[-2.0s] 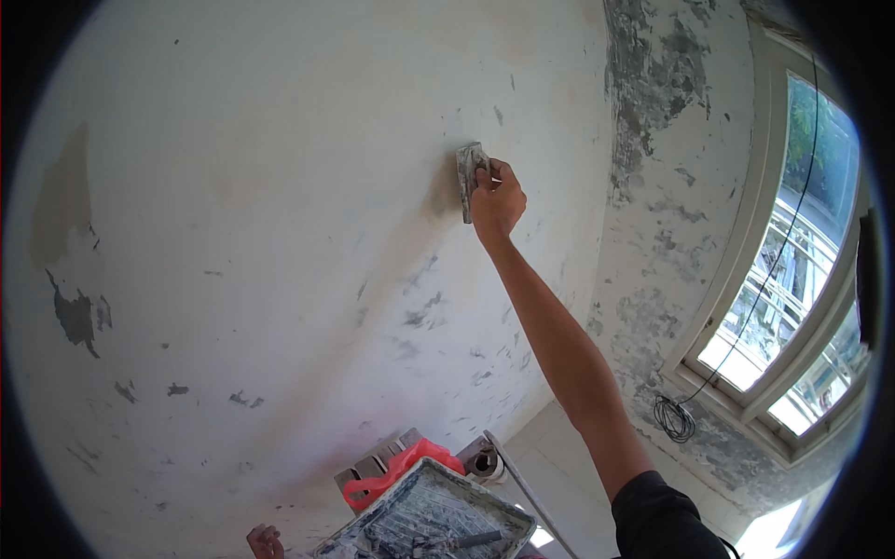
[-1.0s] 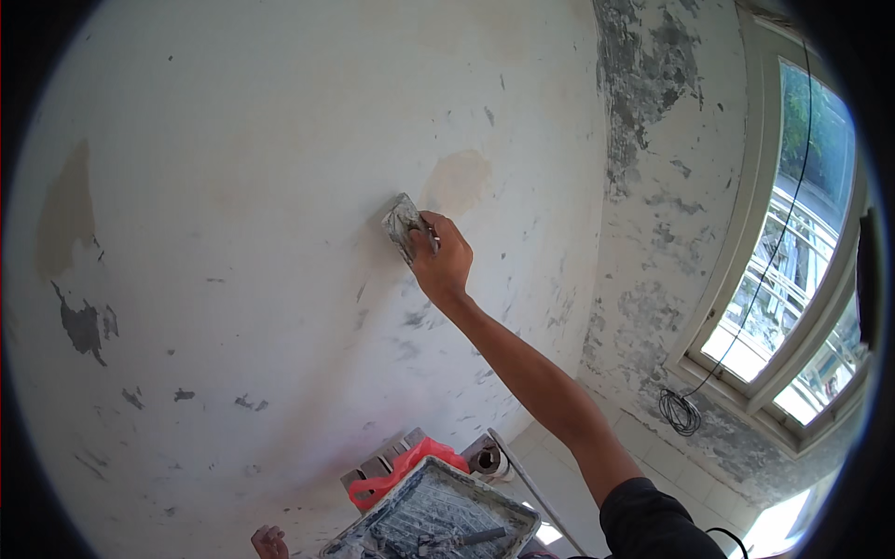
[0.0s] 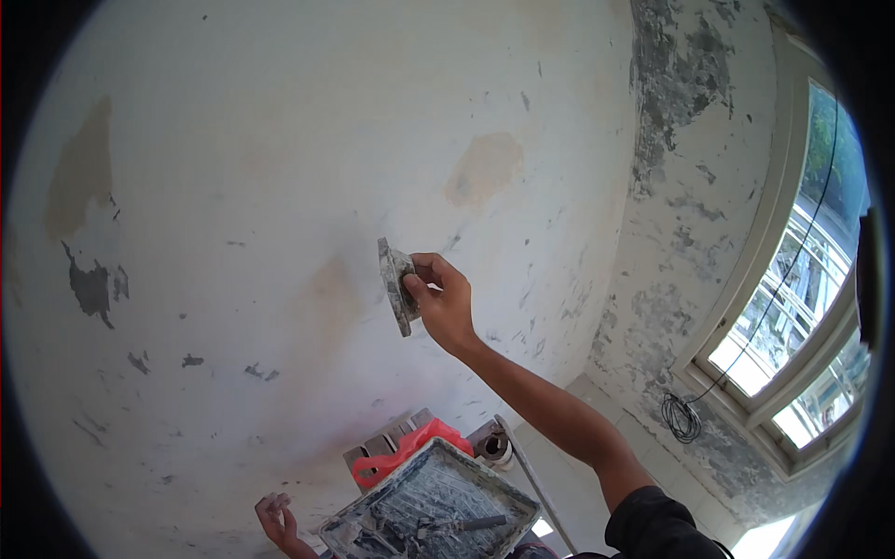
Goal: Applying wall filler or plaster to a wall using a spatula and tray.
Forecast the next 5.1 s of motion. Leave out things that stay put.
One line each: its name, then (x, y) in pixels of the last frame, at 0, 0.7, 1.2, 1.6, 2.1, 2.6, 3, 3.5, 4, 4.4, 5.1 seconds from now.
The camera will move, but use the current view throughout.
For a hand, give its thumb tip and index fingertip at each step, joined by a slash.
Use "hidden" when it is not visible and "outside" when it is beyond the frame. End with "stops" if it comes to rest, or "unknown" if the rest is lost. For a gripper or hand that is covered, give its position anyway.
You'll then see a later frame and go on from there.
rectangular plastering trowel: (396, 285) (316, 498) (301, 497) (306, 493) (303, 495) (300, 498) (301, 500) (302, 503) (305, 498) (312, 499) (303, 503)
putty knife with dark handle: (463, 525) (463, 525) (464, 544) outside outside outside (427, 541) (411, 536) (417, 504) (401, 512) (419, 511)
left hand: (281, 502)/(272, 491) (333, 517)/(333, 501) (300, 508)/(313, 498) (306, 506)/(317, 498) (301, 504)/(310, 495) (300, 508)/(308, 495) (298, 509)/(308, 498) (300, 512)/(309, 499) (303, 509)/(306, 496) (312, 510)/(307, 497) (304, 512)/(297, 500)
right hand: (414, 275)/(411, 260) (429, 507)/(425, 493) outside/(472, 542) outside outside outside outside/(424, 549) (419, 553)/(410, 538) (417, 506)/(410, 502) (400, 510)/(390, 510) (423, 508)/(398, 498)

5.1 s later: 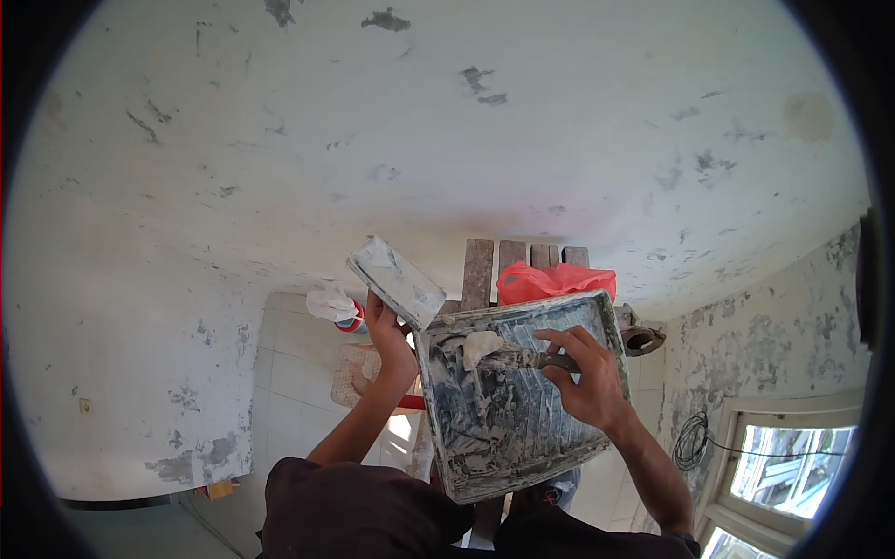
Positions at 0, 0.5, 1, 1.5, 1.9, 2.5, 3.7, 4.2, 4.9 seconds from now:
putty knife with dark handle: (520, 359) (499, 365) (516, 337) (514, 340) (514, 329) (527, 330) (510, 336) (474, 351) (542, 343)
left hand: (391, 294)/(389, 275) (389, 292)/(387, 275) (387, 295)/(384, 278) (382, 297)/(376, 281) (386, 298)/(382, 282) (386, 295)/(384, 281) (385, 302)/(373, 279) (386, 304)/(375, 281) (373, 312)/(392, 291)
right hand: (554, 371)/(541, 344) (528, 392)/(510, 367) (534, 358)/(529, 336) (541, 355)/(528, 337) (531, 343)/(520, 327) (549, 347)/(538, 331) (534, 350)/(522, 332) (498, 370)/(485, 351) (567, 361)/(554, 345)

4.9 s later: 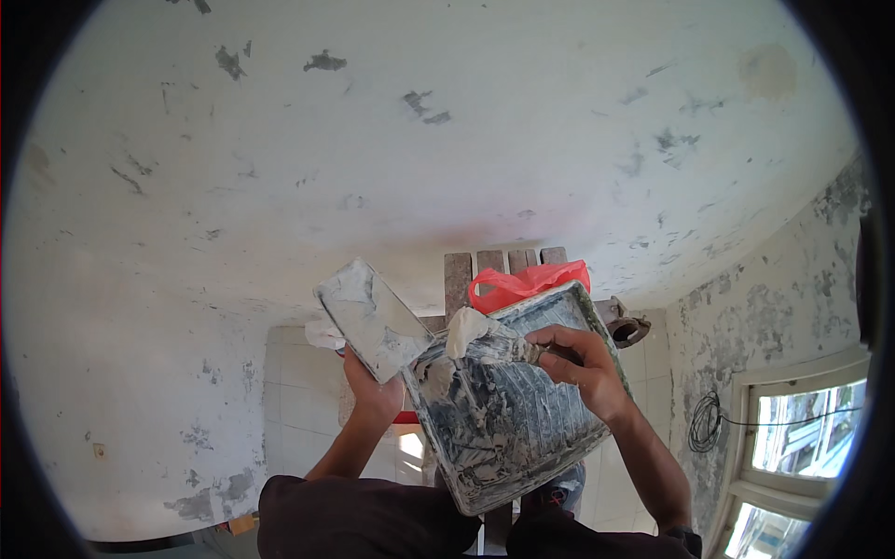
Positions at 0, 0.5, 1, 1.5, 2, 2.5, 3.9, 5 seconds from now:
rectangular plastering trowel: (372, 319) (448, 355) (446, 362) (433, 336) (517, 299) (654, 154) (646, 94) (718, 44)
putty knife with dark handle: (510, 348) (504, 363) (538, 376) (534, 397) (542, 400) (552, 404) stops
left hand: (355, 336)/(371, 314) (420, 357)/(463, 357) (461, 383)/(470, 367) (411, 351)/(446, 341) (500, 308)/(520, 296) (388, 349)/(390, 349) (317, 420)/(318, 432) (292, 413)/(295, 424)
right hand: (541, 363)/(527, 349) (517, 378)/(514, 357) (572, 391)/(552, 377) (551, 413)/(550, 396) (536, 378)/(573, 321) (678, 189)/(678, 167) (679, 113)/(662, 108) (738, 83)/(720, 73)

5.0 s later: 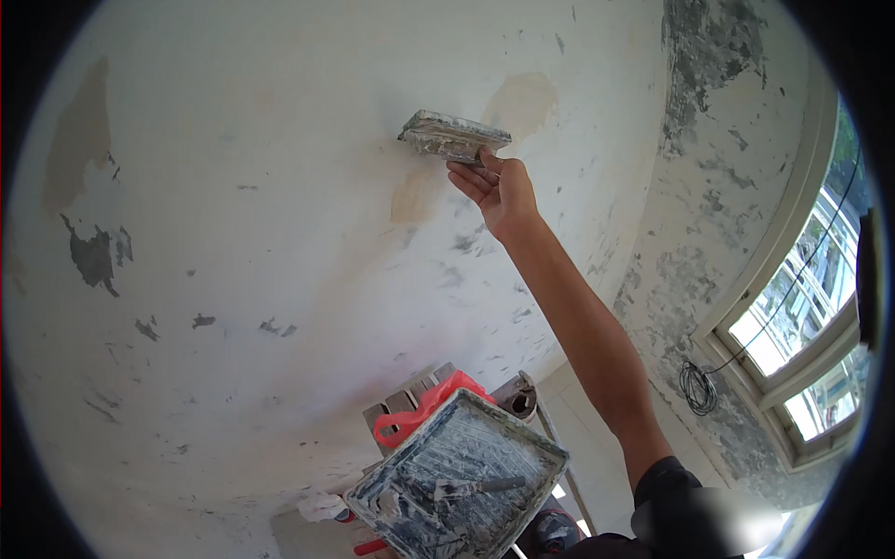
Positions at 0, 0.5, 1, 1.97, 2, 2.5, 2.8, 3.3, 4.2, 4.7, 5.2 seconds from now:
rectangular plastering trowel: (453, 137) (419, 203) (431, 213) (459, 262) (456, 262) (425, 180) (517, 164) (481, 169) (509, 202) (421, 210) (432, 179)
left hand: outside (213, 426)/(236, 450) (317, 460)/(333, 491) (349, 449)/(360, 482) (350, 449)/(360, 482) (343, 452)/(354, 480) (344, 449)/(361, 479) (347, 441)/(363, 472) (355, 446)/(373, 476) (362, 445)/(379, 474) (345, 450)/(361, 476)
right hand: (483, 158)/(469, 160) (451, 209)/(439, 212) (461, 211)/(445, 217) (483, 269)/(474, 244) (475, 267)/(467, 245) (450, 183)/(441, 179) (531, 173)/(519, 166) (503, 167)/(497, 169) (519, 199)/(525, 190) (431, 223)/(444, 204) (440, 192)/(453, 172)

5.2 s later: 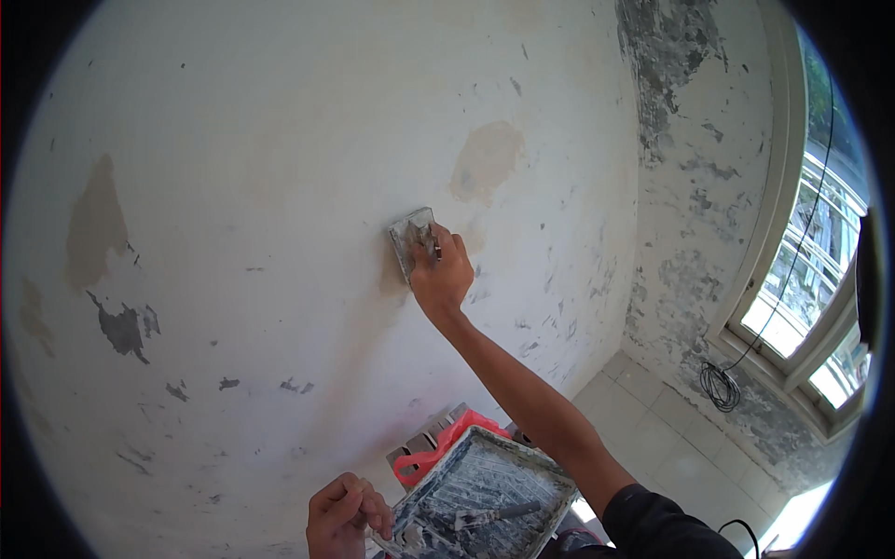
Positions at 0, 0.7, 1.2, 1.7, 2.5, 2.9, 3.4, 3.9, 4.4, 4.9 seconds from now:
rectangular plastering trowel: (413, 240) (390, 253) (419, 285) (355, 298) (347, 324) (398, 253) (412, 275) (350, 333) (410, 253) (425, 267)
left hand: (352, 483)/(367, 505) (348, 480)/(364, 501) (341, 480)/(355, 505) (355, 476)/(372, 500) (350, 478)/(363, 504) (332, 484)/(349, 507) (325, 487)/(344, 510) (335, 485)/(351, 509) (333, 487)/(348, 509) (317, 491)/(344, 509)
right hand: (421, 251)/(430, 231) (409, 274)/(410, 250) (432, 277)/(434, 265) (369, 294)/(378, 282) (365, 322)/(369, 299) (409, 266)/(415, 246) (416, 274)/(427, 257) (364, 330)/(367, 311) (416, 247)/(428, 240) (430, 262)/(440, 251)

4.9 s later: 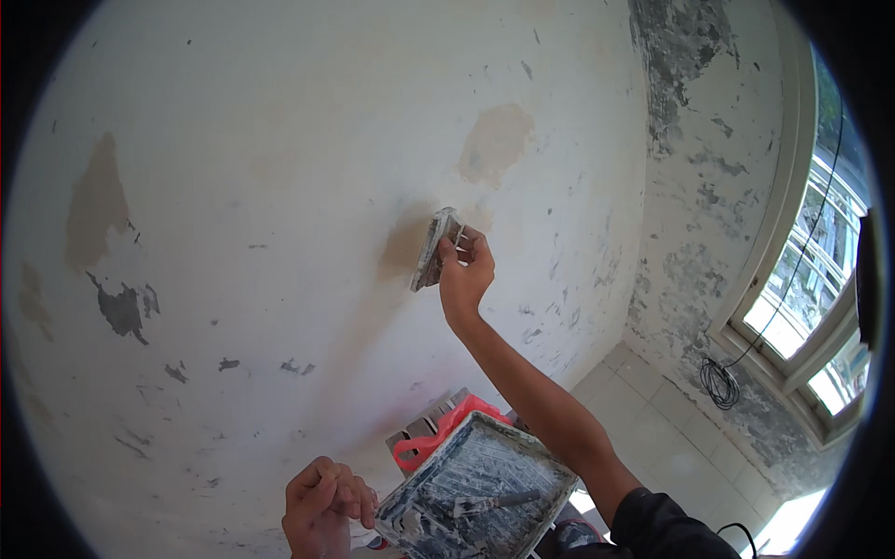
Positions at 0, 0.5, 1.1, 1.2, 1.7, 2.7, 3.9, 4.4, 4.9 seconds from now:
rectangular plastering trowel: (435, 249) (378, 388) (349, 475) (331, 481) (351, 491) (358, 500) (425, 495) (427, 504) (421, 505)
putty knife with dark handle: (495, 502) (495, 502) (495, 502) (495, 500) (484, 537) (437, 529) (467, 468) (481, 492) (458, 497)
left hand: (320, 473)/(346, 493) (334, 458)/(353, 454) (350, 493)/(360, 475) (338, 496)/(340, 482) (357, 503)/(368, 491) (359, 514)/(366, 502) (410, 514)/(421, 495) (402, 519)/(423, 499) (397, 517)/(417, 498)
right hand: (440, 243)/(450, 233) (396, 383)/(374, 359) (486, 486)/(477, 472) (510, 499)/(504, 483) (494, 547)/(498, 530) (442, 545)/(448, 530) (473, 486)/(470, 466) (510, 494)/(482, 496) (474, 497)/(464, 493)

